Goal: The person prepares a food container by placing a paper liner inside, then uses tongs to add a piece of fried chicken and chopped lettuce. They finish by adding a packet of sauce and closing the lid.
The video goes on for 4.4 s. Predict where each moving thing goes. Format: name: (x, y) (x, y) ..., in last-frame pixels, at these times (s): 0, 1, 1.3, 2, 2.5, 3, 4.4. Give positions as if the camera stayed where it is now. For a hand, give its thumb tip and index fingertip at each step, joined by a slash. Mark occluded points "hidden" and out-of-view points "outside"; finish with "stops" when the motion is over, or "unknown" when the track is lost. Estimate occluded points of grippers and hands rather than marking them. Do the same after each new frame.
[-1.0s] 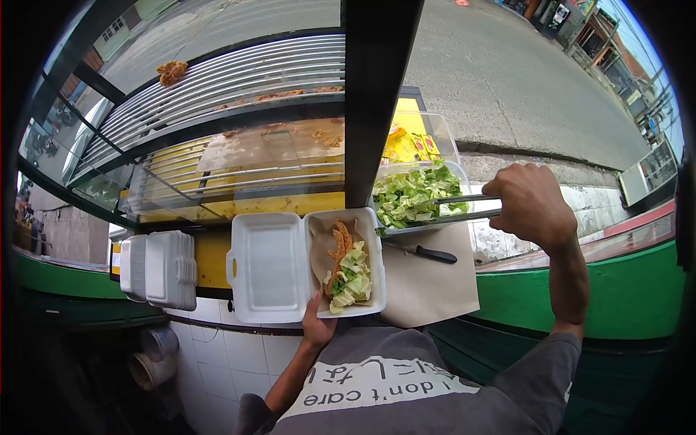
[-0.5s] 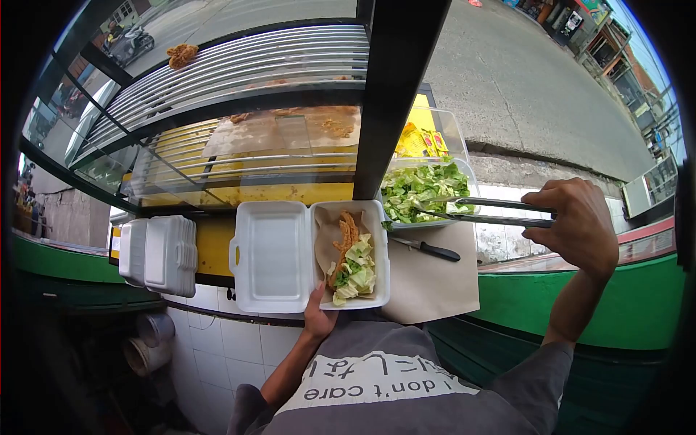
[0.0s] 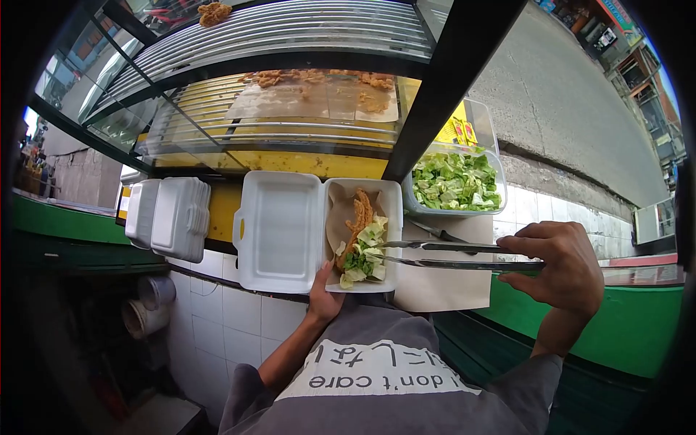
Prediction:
white foam clamshell container with food: (323, 234) (235, 235) (227, 232) (224, 230) (221, 232) (218, 234) hidden
metal tongs: (462, 256) (312, 63) (212, 83) (353, 198) (323, 182) (285, 177) hidden
portion of chopped lettuce: (364, 254) (269, 258) (257, 258) (258, 254) (253, 257) (249, 259) hidden
sliding glass panel: hidden (120, 121) (120, 121) (120, 121) (120, 121) (179, 101) (285, 96)
left hand: (323, 262)/(341, 248) (224, 255)/(249, 243) (212, 252)/(241, 241) (211, 251)/(241, 238) unknown
right hand: (510, 278)/(506, 247) (293, 154)/(325, 115) (225, 161)/(235, 118) (336, 247)/(356, 227) (329, 196)/(349, 169) (292, 191)/(291, 188) (328, 138)/(325, 126)

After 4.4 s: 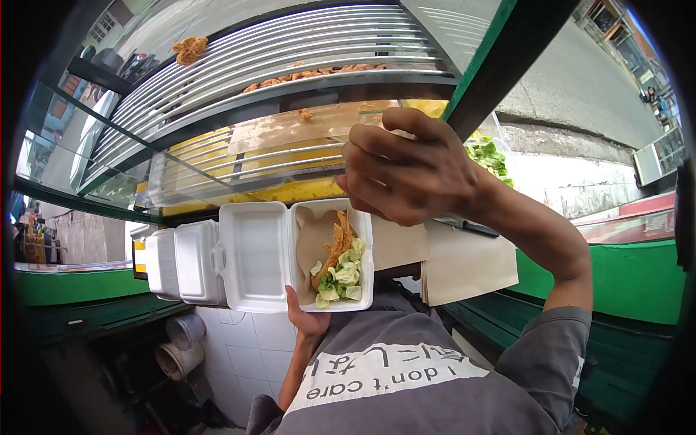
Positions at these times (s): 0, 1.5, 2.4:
right hand: (364, 170)/(360, 158) (478, 103)/(483, 108) (345, 238)/(347, 236)

